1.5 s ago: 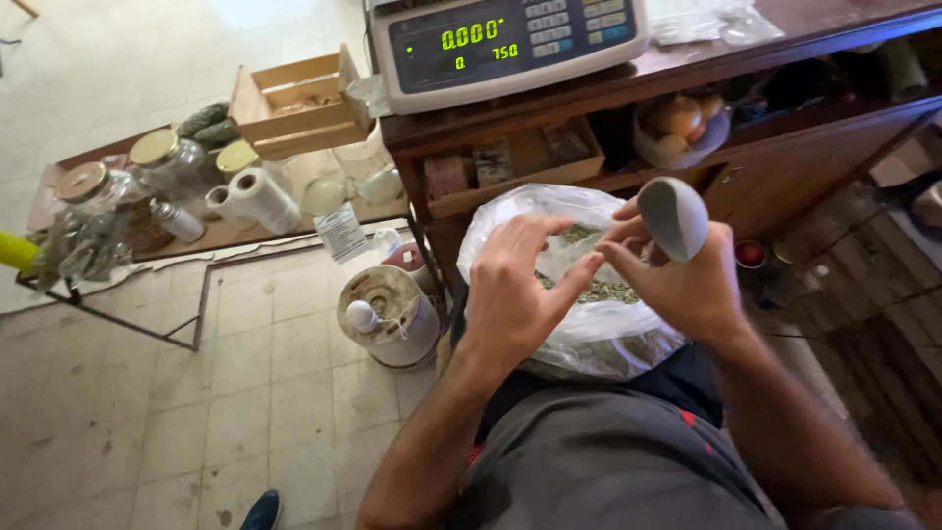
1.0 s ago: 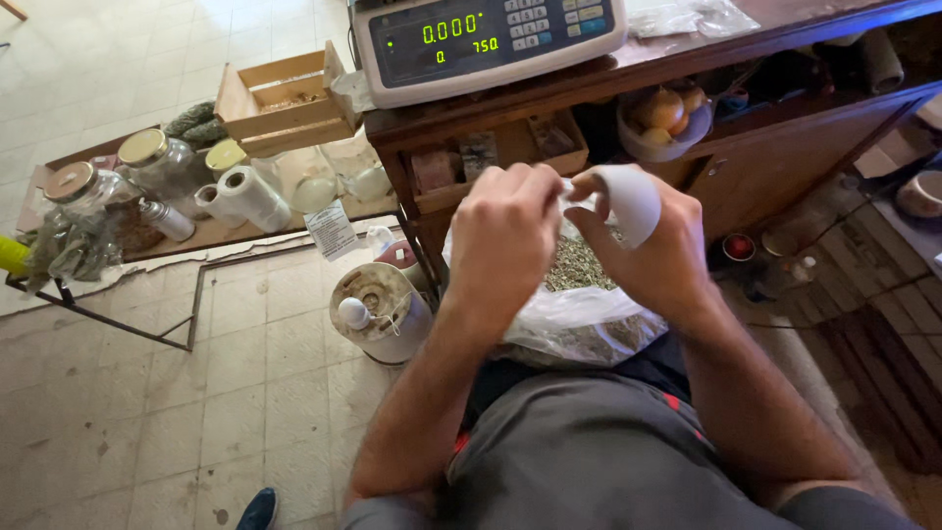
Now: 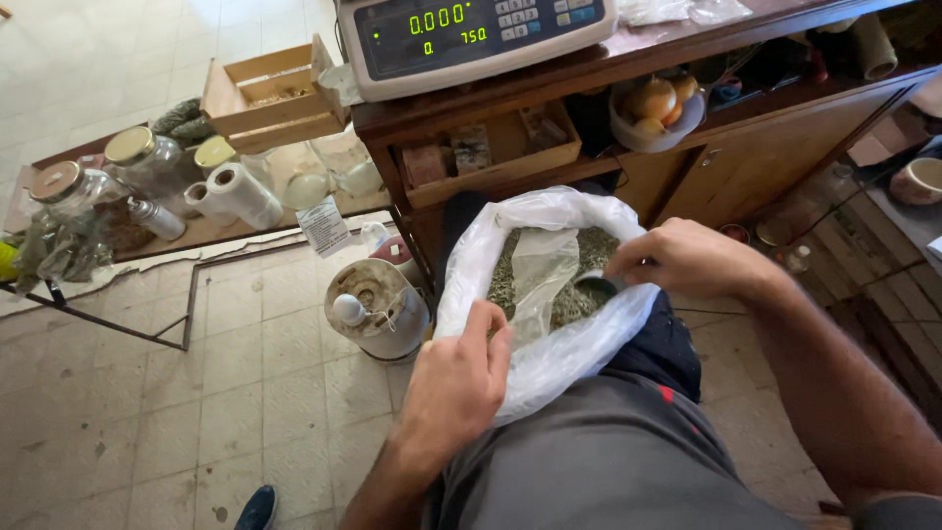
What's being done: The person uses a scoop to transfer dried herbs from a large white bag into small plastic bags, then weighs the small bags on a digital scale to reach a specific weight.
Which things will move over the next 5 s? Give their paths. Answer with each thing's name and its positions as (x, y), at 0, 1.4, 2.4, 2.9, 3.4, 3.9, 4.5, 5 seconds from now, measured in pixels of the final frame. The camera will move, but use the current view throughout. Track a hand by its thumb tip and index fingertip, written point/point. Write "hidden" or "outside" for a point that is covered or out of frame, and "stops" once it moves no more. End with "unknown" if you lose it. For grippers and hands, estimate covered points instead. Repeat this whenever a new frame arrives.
gray plastic scoop: (599, 286) (670, 231) (617, 226) (608, 206) (682, 169) (565, 233) (593, 261) (644, 221)
small clear plastic bag: (540, 280) (553, 255) (580, 239) (564, 243) (510, 205) (510, 180) (510, 194) (508, 200)
left hand: (509, 333)/(499, 333) (548, 219)/(548, 225) (576, 224)/(568, 234) (571, 216)/(564, 228) (537, 164)/(533, 171) (512, 120)/(506, 115) (493, 144)/(490, 152) (508, 139)/(513, 150)
right hand: (632, 276)/(610, 275) (737, 223)/(724, 222) (640, 215)/(643, 202) (626, 195)/(634, 189) (754, 108)/(755, 110) (596, 233)/(593, 229) (620, 239)/(613, 242) (715, 194)/(700, 202)

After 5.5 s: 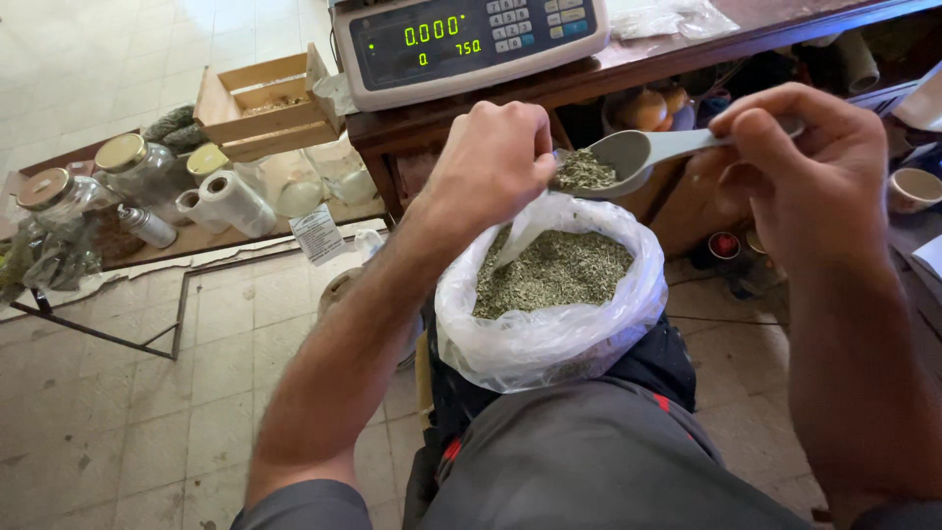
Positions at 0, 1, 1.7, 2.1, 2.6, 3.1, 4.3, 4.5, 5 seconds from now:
gray plastic scoop: (645, 152) (623, 136) (597, 258) (602, 277) (632, 221) (642, 134) (595, 124) (603, 117) (591, 218)
small clear plastic bag: (527, 224) (534, 224) (520, 213) (530, 216) (520, 211) (530, 216) (554, 202) (558, 183) (503, 193)
left hand: (542, 154)/(544, 168) (547, 169)/(550, 179) (511, 159)/(510, 166) (524, 165)/(520, 170) (508, 163)/(515, 166) (538, 162)/(541, 153) (549, 154)/(540, 140) (533, 154)/(536, 138) (494, 152)/(490, 137)
right hand: (740, 107)/(728, 126) (658, 114)/(668, 102) (620, 258)/(617, 258) (633, 257)/(623, 266) (702, 194)/(681, 203) (746, 70)/(725, 98) (626, 76)/(636, 83) (669, 71)/(661, 74) (647, 197)/(634, 194)

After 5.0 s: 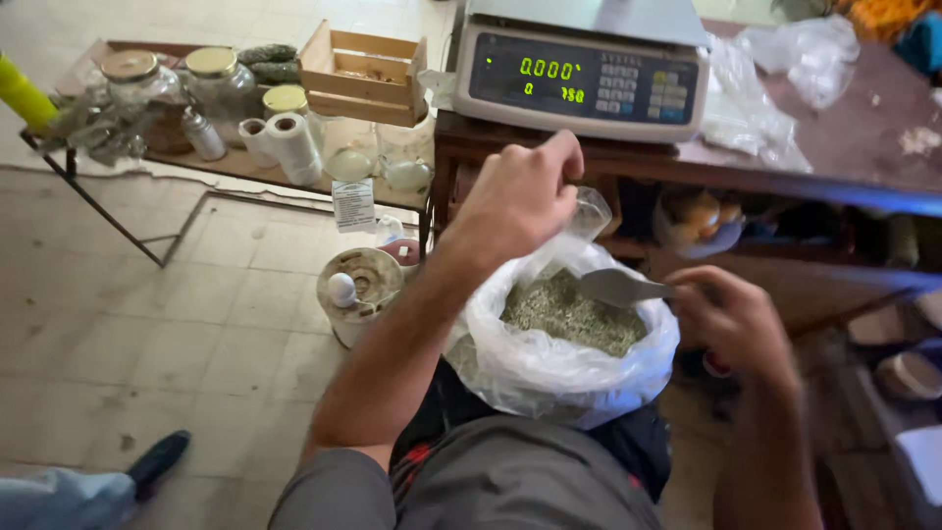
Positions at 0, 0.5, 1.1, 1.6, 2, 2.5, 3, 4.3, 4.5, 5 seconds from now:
gray plastic scoop: (627, 289) (602, 330) (657, 281) (681, 219) (676, 211) (656, 203) (733, 216) (615, 317) (642, 302) (713, 249)
small clear plastic bag: (567, 236) (560, 245) (565, 247) (561, 255) (574, 263) (568, 278) (571, 264) (556, 258) (555, 259) (568, 252)
left hand: (573, 196)/(576, 182) (560, 195)/(568, 182) (566, 193)/(575, 186) (580, 198)/(584, 191) (594, 210)/(600, 200) (613, 224)/(609, 206) (591, 214)/(595, 203) (565, 215)/(564, 197) (568, 220)/(567, 202) (587, 205)/(589, 180)
right hand: (686, 289)/(675, 282) (637, 324)/(628, 328) (722, 284)/(711, 282) (787, 209)/(765, 214) (740, 173)/(738, 206) (677, 157)/(690, 192) (810, 202)/(799, 201) (662, 317)/(649, 311) (700, 306)/(689, 296) (835, 248)/(802, 264)

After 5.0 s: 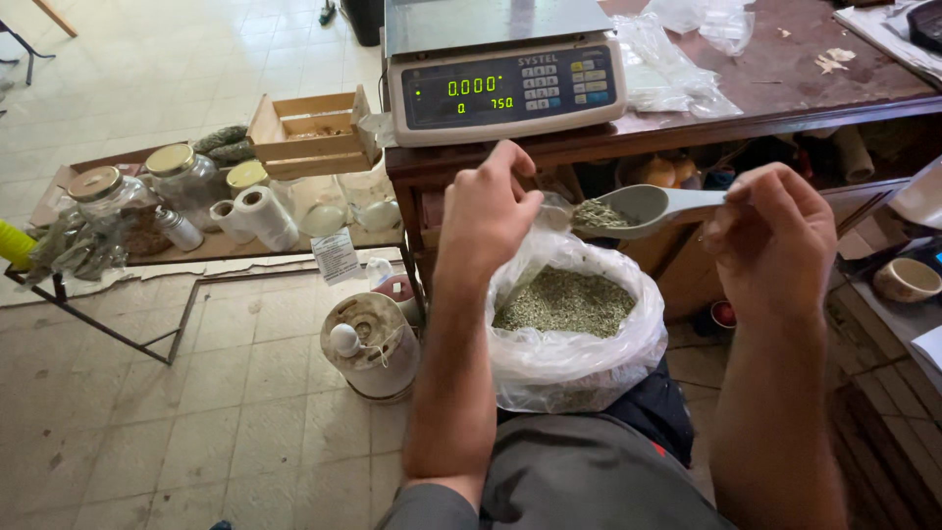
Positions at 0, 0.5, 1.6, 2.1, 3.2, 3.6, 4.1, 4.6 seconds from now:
gray plastic scoop: (659, 205) (618, 206) (644, 238) (575, 309) (632, 282) (633, 283) (638, 283) (634, 273)
small clear plastic bag: (534, 243) (556, 261) (558, 243) (566, 242) (583, 309) (582, 312) (586, 305) (560, 253)
left hand: (540, 196)/(534, 174) (559, 216)/(556, 196) (543, 209)/(541, 196) (548, 211)/(545, 195) (555, 252)/(553, 246) (533, 320)/(548, 285) (535, 316)/(552, 288) (563, 297)/(549, 271)
right hand: (762, 175)/(740, 197) (673, 151)/(676, 181) (703, 204)/(695, 219) (592, 306)/(586, 286) (607, 284)/(608, 286) (606, 281)/(607, 282) (619, 277)/(618, 281) (678, 247)/(672, 253)

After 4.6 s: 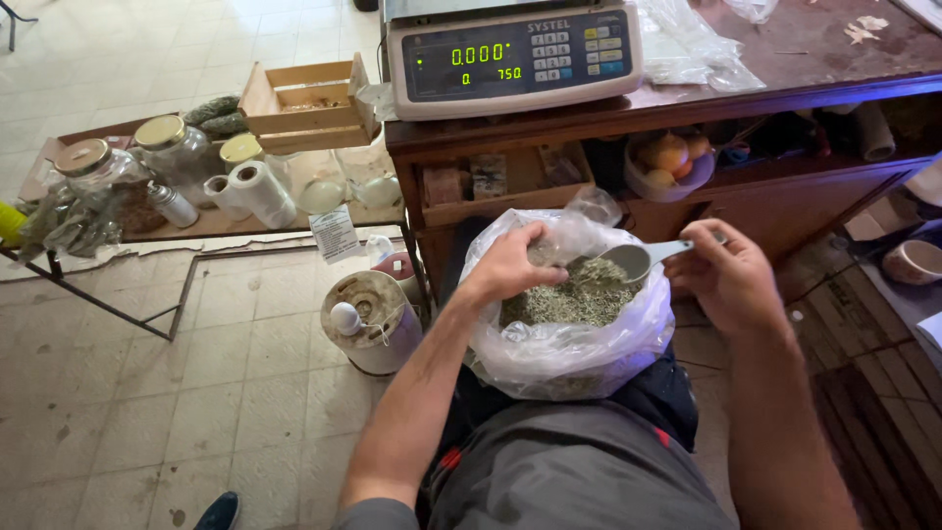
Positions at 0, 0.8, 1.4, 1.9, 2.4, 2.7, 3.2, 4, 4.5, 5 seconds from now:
gray plastic scoop: (643, 258) (657, 162) (620, 171) (592, 186) (687, 165) (630, 250) (597, 296) (583, 313) stops
small clear plastic bag: (567, 236) (562, 222) (564, 231) (556, 238) (524, 214) (512, 214) (540, 209) (570, 237) (569, 229) (556, 232)
left hand: (569, 282)/(554, 255) (563, 262)/(544, 242) (564, 266)/(548, 244) (581, 269)/(565, 229) (526, 188)/(539, 200) (522, 172)/(523, 160) (565, 188)/(569, 187) (571, 186)/(598, 182) (561, 175)/(587, 172) (574, 169)/(578, 176)
right hand: (690, 231)/(684, 237) (726, 106)/(723, 116) (646, 120)/(651, 120) (615, 153)/(620, 145) (759, 114)/(765, 109) (671, 219)/(670, 216) (622, 285)/(624, 264) (538, 272)/(544, 262) (543, 268)/(562, 225) (534, 288)/(542, 258)

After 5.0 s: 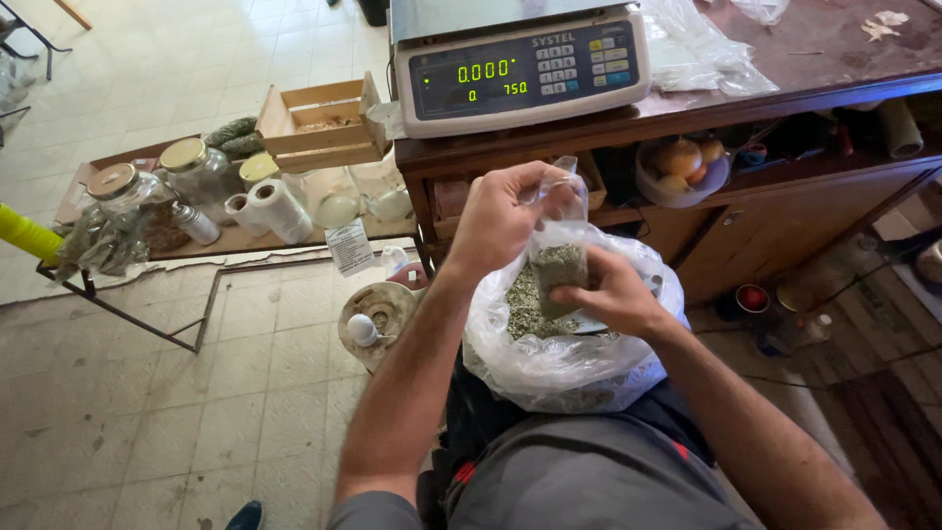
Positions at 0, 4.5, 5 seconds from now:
small clear plastic bag: (559, 247) outside outside
right hand: (540, 302)/(548, 271) (699, 59)/(703, 57) (712, 56)/(720, 48)

